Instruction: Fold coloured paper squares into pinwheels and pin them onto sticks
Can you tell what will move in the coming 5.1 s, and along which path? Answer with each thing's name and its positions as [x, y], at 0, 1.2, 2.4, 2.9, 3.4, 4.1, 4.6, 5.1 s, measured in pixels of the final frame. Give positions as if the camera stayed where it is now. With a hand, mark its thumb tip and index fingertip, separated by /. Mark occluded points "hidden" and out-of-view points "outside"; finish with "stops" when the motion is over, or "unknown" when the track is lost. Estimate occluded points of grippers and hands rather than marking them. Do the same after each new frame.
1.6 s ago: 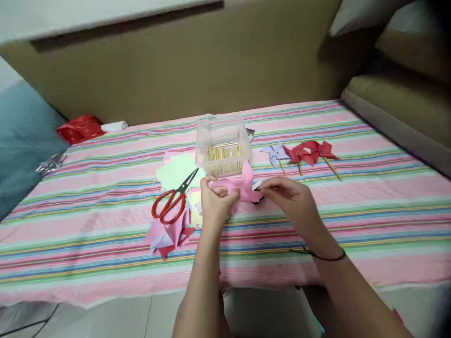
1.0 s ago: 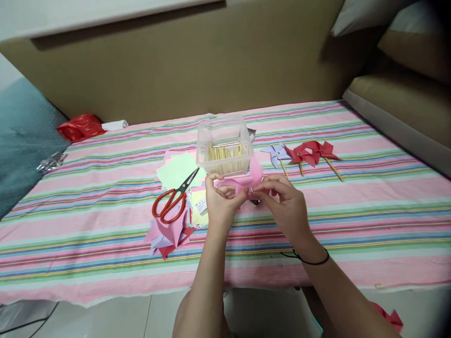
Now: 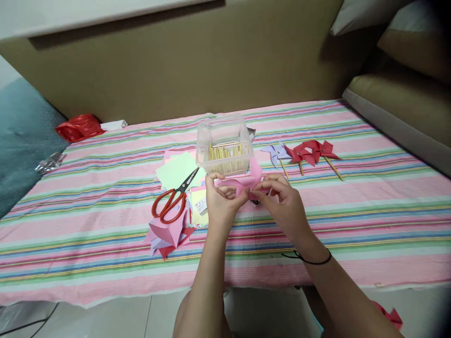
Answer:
pink paper pinwheel: [247, 182] [251, 187] [254, 193] [252, 189] [247, 191] [200, 187] [179, 193] [175, 195]
left hand: [251, 190]/[223, 180] [252, 194]/[227, 182] [251, 198]/[228, 183] [252, 190]/[228, 179] [249, 192]/[227, 177] [193, 184]/[180, 177] [170, 188]/[168, 180] [166, 191]/[164, 179]
right hand: [253, 190]/[253, 191] [253, 192]/[271, 175] [254, 194]/[270, 172] [255, 193]/[270, 171] [254, 192]/[264, 172] [220, 146]/[220, 148] [204, 161]/[208, 159] unknown

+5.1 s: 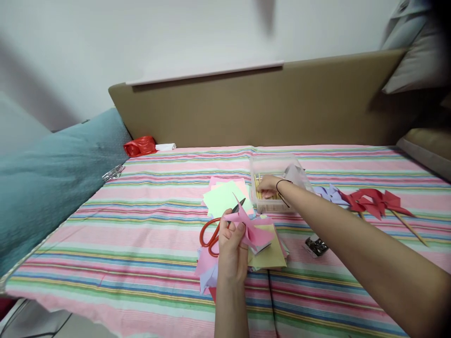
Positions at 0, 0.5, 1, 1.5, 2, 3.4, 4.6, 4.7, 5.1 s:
pink paper pinwheel: [247, 227] [262, 224] [312, 238] [328, 251] [324, 246] [322, 249] [322, 253] stops
wooden stick: hidden [288, 176] [332, 238] [332, 246] [334, 247] [333, 248] [331, 251] stops
left hand: [243, 221]/[232, 207] [257, 221]/[244, 208] [312, 229]/[285, 208] [335, 244]/[295, 208] [332, 241]/[296, 214] [334, 245]/[289, 209] [332, 247]/[286, 212] [331, 246]/[284, 210] [329, 247]/[283, 208]

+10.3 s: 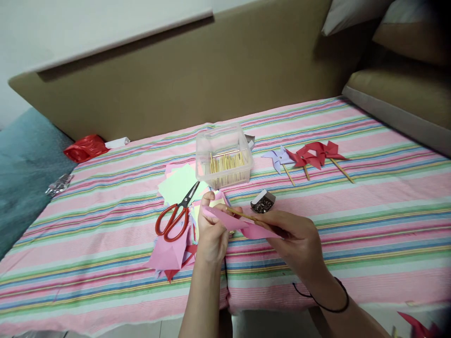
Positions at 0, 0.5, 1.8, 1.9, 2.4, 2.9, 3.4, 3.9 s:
pink paper pinwheel: [237, 223] [237, 225] [235, 229] [235, 229] [234, 227] [224, 228] [235, 214] [207, 192]
wooden stick: [249, 219] [248, 221] [245, 223] [245, 223] [243, 223] [244, 224] [241, 221] [239, 218]
left hand: [234, 219]/[213, 199] [230, 220]/[211, 199] [230, 219]/[211, 202] [229, 220]/[211, 204] [232, 222]/[215, 198] [224, 215]/[207, 189] [231, 210]/[212, 194] [207, 194]/[183, 196]
right hand: [257, 226]/[251, 222] [256, 227]/[247, 219] [254, 229]/[244, 222] [254, 228]/[244, 223] [255, 229]/[244, 226] [254, 229]/[244, 228] [254, 223]/[244, 221] [251, 229]/[248, 231]

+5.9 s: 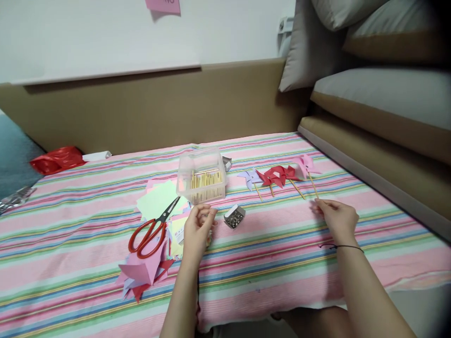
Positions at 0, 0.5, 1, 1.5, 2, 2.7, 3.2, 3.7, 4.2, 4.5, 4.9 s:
pink paper pinwheel: [305, 166] [299, 174] stops
yellow paper square: [178, 235] [178, 235] [178, 235] [178, 235] [188, 235] [184, 228] [201, 214] [216, 213] [207, 224] [213, 230] [209, 230]
small white printed packet: [180, 236] [180, 236] [184, 235] [187, 235] [187, 232] [159, 233] [181, 233] [189, 228] [180, 233] stops
left hand: [216, 210]/[210, 208] [214, 211]/[209, 210] [197, 210]/[192, 208] [185, 225]/[175, 219] [193, 235]/[188, 232] [164, 222]/[164, 233] [191, 234]/[185, 235] [196, 232]/[189, 226] [192, 209]/[211, 217] [211, 226]/[209, 217] [202, 224]/[197, 215]
right hand: [317, 198]/[315, 203] [318, 200]/[317, 207] [315, 200]/[319, 200] [273, 201]/[275, 195] [195, 251]/[194, 251] [202, 228]/[203, 231] [219, 214]/[220, 216] [233, 215]/[232, 215] [230, 233]/[220, 233] [231, 235]/[221, 237] [244, 214]/[242, 209]

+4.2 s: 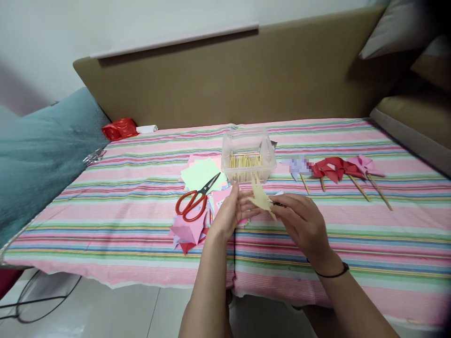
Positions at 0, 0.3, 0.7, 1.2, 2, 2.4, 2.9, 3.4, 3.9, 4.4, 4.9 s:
yellow paper square: [261, 198] [263, 206] [252, 206] [259, 201] [262, 201] [265, 205] [265, 206] [261, 201] stops
left hand: [241, 182]/[257, 194] [258, 202]/[253, 194] [247, 199]/[240, 190] [249, 191]/[238, 185] [267, 202]/[249, 189] [273, 209]/[261, 192] [272, 209]/[262, 192] [266, 202]/[253, 190] [272, 207]/[258, 192] [273, 202]/[259, 191] [270, 201]/[255, 189]
right hand: [279, 212]/[270, 210] [280, 215]/[271, 215] [297, 197]/[294, 192] [285, 197]/[274, 205] [285, 197]/[283, 196] [287, 199]/[294, 195] [286, 200]/[290, 195] [282, 208]/[278, 207] [275, 205]/[277, 204] [274, 206]/[278, 205] [274, 204]/[281, 189]

